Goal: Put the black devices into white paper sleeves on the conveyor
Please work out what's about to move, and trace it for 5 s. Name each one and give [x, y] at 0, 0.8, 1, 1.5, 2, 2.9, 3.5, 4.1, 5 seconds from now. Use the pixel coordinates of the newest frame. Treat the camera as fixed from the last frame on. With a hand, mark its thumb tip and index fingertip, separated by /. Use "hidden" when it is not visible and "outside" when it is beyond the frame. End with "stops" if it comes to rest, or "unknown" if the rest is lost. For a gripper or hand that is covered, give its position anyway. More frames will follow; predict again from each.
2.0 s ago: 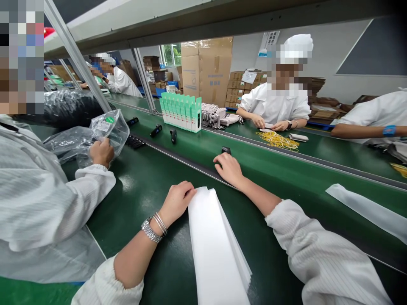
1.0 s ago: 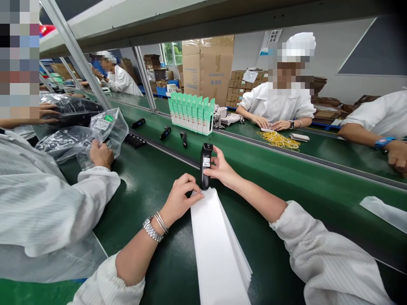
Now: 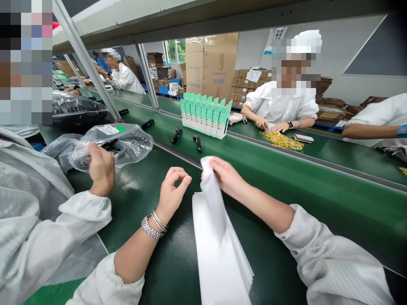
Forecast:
black device: [197, 143] [197, 143] [210, 146] [211, 161] [201, 178] hidden hidden hidden hidden
black device: [177, 136] [177, 136] [177, 136] [177, 136] [177, 136] [177, 136] [219, 154] [210, 167] hidden
white paper sleeve: [213, 199] [275, 176] stops
white paper sleeve: hidden [219, 249] [216, 248] [213, 245] [217, 247] [279, 218] [324, 197] stops
white paper sleeve: hidden hidden hidden hidden hidden [216, 247] [215, 244] [215, 246] [207, 243]
left hand: [190, 178]/[190, 183] [201, 189]/[198, 196] [198, 189]/[199, 194] [202, 192]/[198, 194] [201, 190]/[199, 193] [199, 188]/[201, 191] [198, 189]/[194, 197] [202, 193]/[199, 195] [194, 184]/[193, 188]
right hand: [208, 161]/[205, 167] [211, 164]/[209, 156] [212, 155]/[211, 151] [209, 170]/[219, 147] [203, 183]/[197, 172] [242, 154]/[242, 157] [217, 155]/[220, 149] [210, 172]/[218, 147] [196, 195]/[192, 194]

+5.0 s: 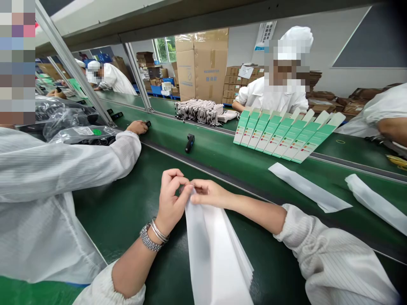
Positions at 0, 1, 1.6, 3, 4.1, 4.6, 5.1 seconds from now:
black device: [189, 143] [203, 143] [203, 167] hidden hidden hidden hidden
white paper sleeve: [205, 241] [358, 188] stops
white paper sleeve: hidden [213, 241] [213, 244] [389, 199] stops
left hand: [190, 184]/[189, 188] [196, 189]/[195, 193] [199, 192]/[195, 194] [194, 185]/[195, 192] [196, 189]/[195, 196] stops
right hand: [192, 195]/[188, 194] [198, 150]/[200, 149] [201, 175]/[206, 149] [214, 170]/[209, 171] stops

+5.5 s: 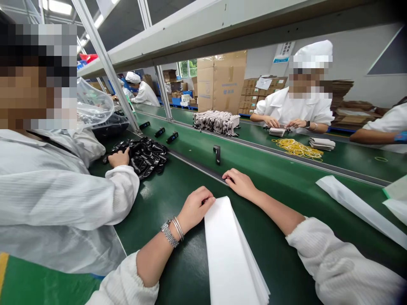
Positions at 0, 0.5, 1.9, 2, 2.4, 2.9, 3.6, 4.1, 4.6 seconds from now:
black device: [217, 154] [217, 154] [220, 171] [220, 171] [221, 174] hidden hidden hidden hidden
white paper sleeve: [228, 251] [228, 251] [230, 255] [230, 257] [231, 259] [225, 246] [280, 178] stops
left hand: [214, 197]/[213, 204] [211, 194]/[211, 199] [213, 197]/[210, 201] [213, 198]/[211, 201] [213, 198]/[212, 201] [202, 186]/[202, 192] [207, 190]/[208, 196] [210, 191]/[210, 197] [211, 193]/[210, 197]
right hand: [228, 179]/[224, 179] [229, 179]/[225, 179] [222, 170]/[229, 149] [220, 172]/[227, 151] [217, 175]/[224, 154] [207, 193]/[206, 201] [236, 168]/[231, 167] [227, 177]/[223, 179] [227, 178]/[223, 179]

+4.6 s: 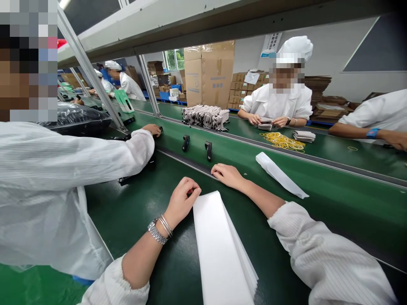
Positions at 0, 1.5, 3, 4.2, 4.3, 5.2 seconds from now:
black device: [186, 143] [186, 143] [222, 152] hidden hidden hidden
black device: [158, 131] [158, 131] [158, 131] [158, 131] [158, 131] [208, 144]
white paper sleeve: [218, 247] [218, 243] [345, 196] stops
white paper sleeve: hidden hidden [217, 243] [204, 235] [205, 226] [253, 168]
left hand: [199, 188]/[199, 192] [201, 191]/[199, 195] [201, 190]/[196, 200] [190, 181]/[188, 186] [190, 180]/[189, 185] [199, 189]/[202, 193]
right hand: [216, 172]/[213, 174] [209, 164]/[216, 144] [223, 160]/[223, 159] [194, 194]/[196, 196] [196, 179]/[195, 184] [211, 151]/[210, 149]

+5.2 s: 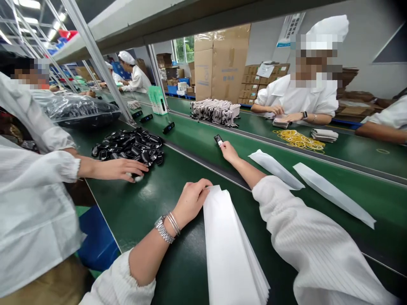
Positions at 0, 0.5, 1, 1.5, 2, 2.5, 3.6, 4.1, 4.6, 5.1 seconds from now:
black device: [219, 141] [224, 166] hidden hidden hidden hidden hidden hidden hidden hidden
white paper sleeve: [228, 246] [228, 251] [222, 251] [252, 180] outside stops
right hand: [221, 148]/[220, 147] [221, 170]/[229, 150] [212, 183]/[207, 187] [246, 145]/[242, 155] [229, 170]/[224, 174] [225, 175]/[221, 180] stops

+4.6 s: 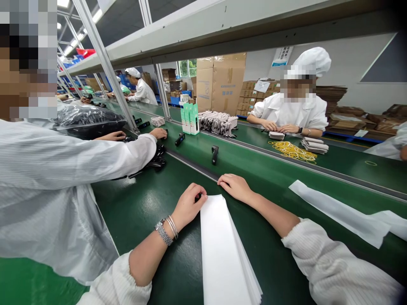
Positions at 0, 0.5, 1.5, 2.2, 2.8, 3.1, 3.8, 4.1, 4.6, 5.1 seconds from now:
black device: [214, 154] [214, 154] [236, 161] [217, 174] [208, 237] [195, 195] [214, 191] [230, 169] [213, 179] hidden
white paper sleeve: [223, 250] [223, 250] [222, 252] [222, 251] [194, 239] [192, 244] [203, 234] [201, 248] [204, 246] [234, 192]
left hand: [205, 195]/[207, 197] [207, 196]/[206, 198] [207, 196]/[204, 207] [207, 197]/[205, 201] [202, 190]/[200, 192] [204, 192]/[203, 195] [202, 191]/[203, 194] [209, 197]/[206, 200] [209, 198]/[206, 200] [200, 188]/[197, 191]
right hand: [222, 182]/[219, 185] [222, 182]/[219, 185] [235, 170]/[235, 165] [214, 178]/[223, 156] [202, 190]/[197, 188] [202, 202]/[197, 190] [209, 179]/[207, 172] [235, 153]/[235, 145] [213, 174]/[212, 164] [225, 163]/[220, 168]

